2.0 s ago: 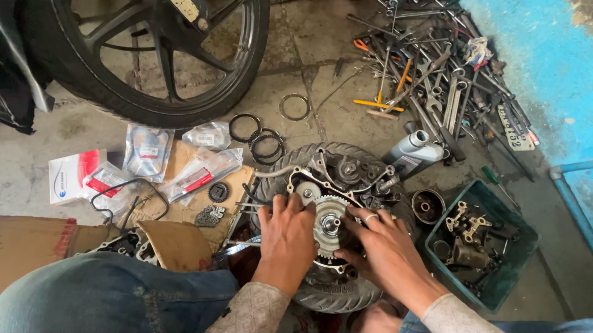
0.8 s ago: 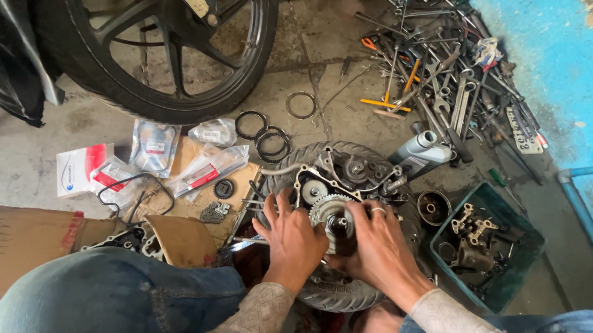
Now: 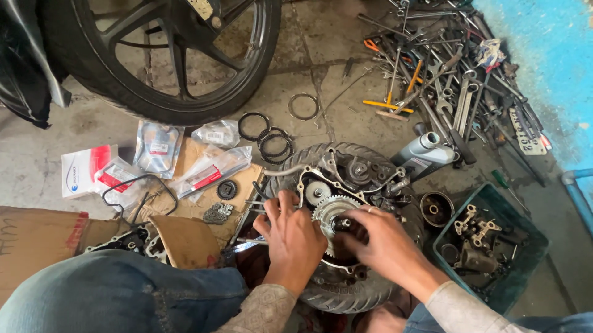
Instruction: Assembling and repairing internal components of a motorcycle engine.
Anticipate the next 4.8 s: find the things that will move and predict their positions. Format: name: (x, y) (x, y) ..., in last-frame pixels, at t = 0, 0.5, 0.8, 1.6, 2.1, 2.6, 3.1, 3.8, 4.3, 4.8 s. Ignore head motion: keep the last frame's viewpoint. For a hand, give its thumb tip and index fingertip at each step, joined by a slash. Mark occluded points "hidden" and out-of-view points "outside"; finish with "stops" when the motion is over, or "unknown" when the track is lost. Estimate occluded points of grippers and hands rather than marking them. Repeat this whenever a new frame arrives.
large steel starter gear: (339, 223) (342, 224) (341, 226) (339, 224) (341, 222) (344, 224) (346, 223) (365, 166) (311, 209) (169, 164)
small steel idler gear: (318, 193) (318, 193) (318, 193) (318, 193) (318, 193) (318, 193) (318, 193) hidden hidden (295, 192)
left hand: (314, 230)/(305, 225) (317, 231)/(307, 226) (332, 255)/(309, 220) (342, 269)/(311, 227) (333, 242)/(308, 219) (318, 222)/(309, 222) (319, 215)/(307, 219) (321, 147)/(327, 152) (249, 154)/(303, 146) (25, 122)/(120, 104)
right hand: (339, 239)/(342, 213) (349, 234)/(348, 214) (364, 235)/(373, 215) (363, 211)/(369, 212) (363, 211)/(366, 209) (367, 208)/(371, 211) (369, 205)/(373, 209) (415, 150)/(408, 155) (313, 266)/(325, 247) (303, 220)/(296, 190)

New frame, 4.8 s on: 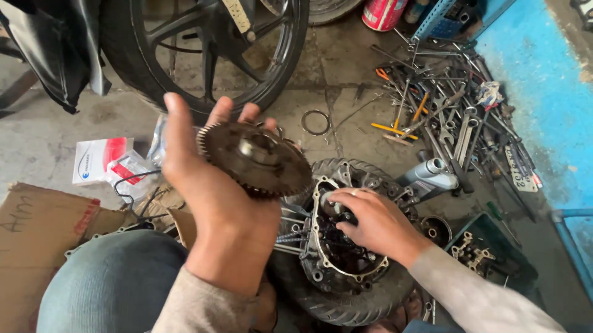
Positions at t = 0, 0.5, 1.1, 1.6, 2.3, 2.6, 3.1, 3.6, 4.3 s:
large steel starter gear: (255, 157) (257, 162) (264, 170) (283, 188) (390, 207) (384, 232) (370, 234) (371, 230) (373, 230)
small steel idler gear: (331, 200) (330, 201) (330, 203) (400, 186) (444, 218) (429, 233) (407, 239) (401, 235) (412, 240)
left hand: (164, 106)/(216, 101) (185, 107)/(243, 104) (200, 113)/(243, 116) (247, 114)/(274, 125) (370, 177)/(349, 188) (360, 226)/(348, 208) (349, 231)/(339, 220) (351, 226)/(343, 225) (369, 255)/(364, 209)
right hand: (337, 227)/(333, 198) (334, 224)/(327, 197) (333, 221)/(318, 190) (397, 206)/(384, 181) (413, 222)/(410, 215) (406, 235)/(408, 229) (389, 244)/(391, 214) (389, 239)/(387, 209) (400, 242)/(399, 234)

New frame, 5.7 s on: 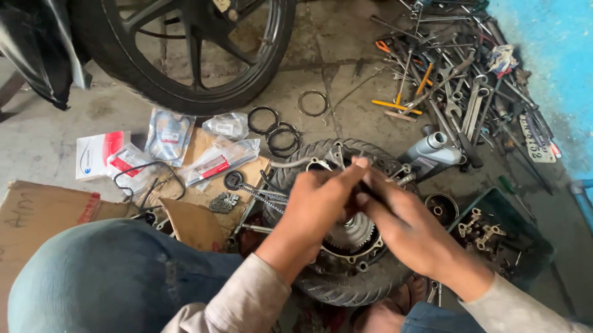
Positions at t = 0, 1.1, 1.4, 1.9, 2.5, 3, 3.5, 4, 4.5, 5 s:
small steel idler gear: (357, 192) (317, 171) (309, 149) (318, 180) (318, 185) (316, 187) (317, 186) (321, 185) stops
short steel gear pin: hidden (345, 173) (347, 161) (334, 176) (333, 179) (333, 183) (335, 183) (375, 162) (376, 171) (368, 173)
left hand: (361, 164)/(369, 184) (309, 164)/(310, 159) (302, 145)/(304, 137) (313, 173)/(315, 166) (312, 178)/(308, 170) (313, 183)/(309, 175) (305, 201)/(314, 173) (312, 199)/(326, 160) (309, 197)/(320, 157) (326, 199)/(319, 159)
right hand: (368, 194)/(355, 165) (348, 168)/(339, 165) (356, 160)/(346, 158) (329, 185)/(327, 172) (329, 184)/(327, 171) (329, 188)/(329, 177) (335, 194)/(329, 180) (360, 168)/(359, 160) (373, 178)/(361, 169) (365, 175)/(359, 171)

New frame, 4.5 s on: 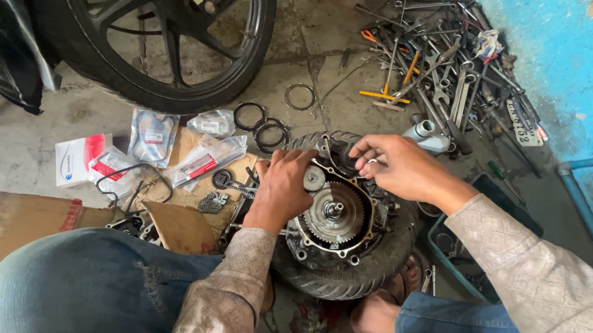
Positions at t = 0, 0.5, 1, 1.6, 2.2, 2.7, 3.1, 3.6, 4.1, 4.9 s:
large steel starter gear: (334, 212) (334, 212) (334, 212) (334, 212) (336, 214) (334, 214) (316, 216) stops
short steel gear pin: (372, 162) (363, 163) (367, 161) (355, 166) (347, 170) (339, 173) (333, 175) hidden hidden hidden
left hand: (304, 191)/(313, 149) (321, 192)/(312, 151) (311, 194)/(317, 158) (334, 198)/(314, 163) (329, 215)/(296, 180) (326, 220)/(298, 193) (320, 133)/(291, 117) (271, 138)/(253, 133) (283, 143)/(267, 136) (355, 161)/(339, 153)
right hand: (369, 169)/(356, 160) (360, 167)/(354, 162) (364, 169)/(354, 163) (363, 173)/(350, 168) (357, 206)/(352, 201) (354, 205)/(350, 203) (328, 186)/(324, 177) (299, 191)/(295, 184) (306, 185)/(300, 179) outside

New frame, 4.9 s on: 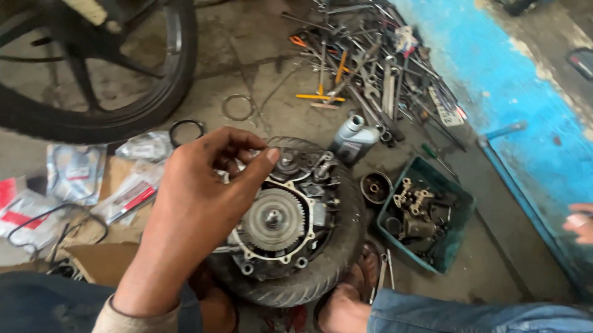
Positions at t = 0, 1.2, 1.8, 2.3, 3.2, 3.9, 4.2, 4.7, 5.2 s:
cup-shaped metal flywheel rotor: (375, 188) (375, 188) (375, 188) (375, 188) (375, 188) (358, 180) (355, 167) (432, 157) (519, 259)
left hand: (272, 157)/(261, 152) (209, 153)/(194, 122) (190, 166)/(179, 151) (178, 186)/(164, 168) (165, 198)/(157, 177) (172, 185)/(160, 171) (173, 181)/(161, 167) (204, 155)/(188, 133) (400, 299)/(364, 213)
right hand: (569, 216)/(571, 206) (390, 210)/(381, 201) (363, 204)/(360, 196) (390, 210)/(382, 206) (392, 226)/(386, 218) (372, 205)/(357, 171) (367, 196)/(361, 157) (436, 187)/(436, 143) (487, 331)/(475, 249)

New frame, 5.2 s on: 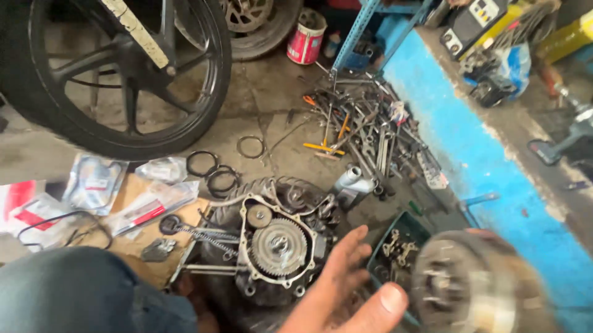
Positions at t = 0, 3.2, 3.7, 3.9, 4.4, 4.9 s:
cup-shaped metal flywheel rotor: (468, 282) (281, 289) (281, 294) (284, 298) (283, 296) (290, 289)
red and grey rag: hidden hidden (406, 283) (384, 283) (306, 284) (316, 289)
left hand: (384, 287)/(361, 235) (201, 256)/(259, 226) (196, 259)/(279, 220) (207, 266)/(286, 228) (229, 267)/(291, 227) (238, 271)/(285, 223)

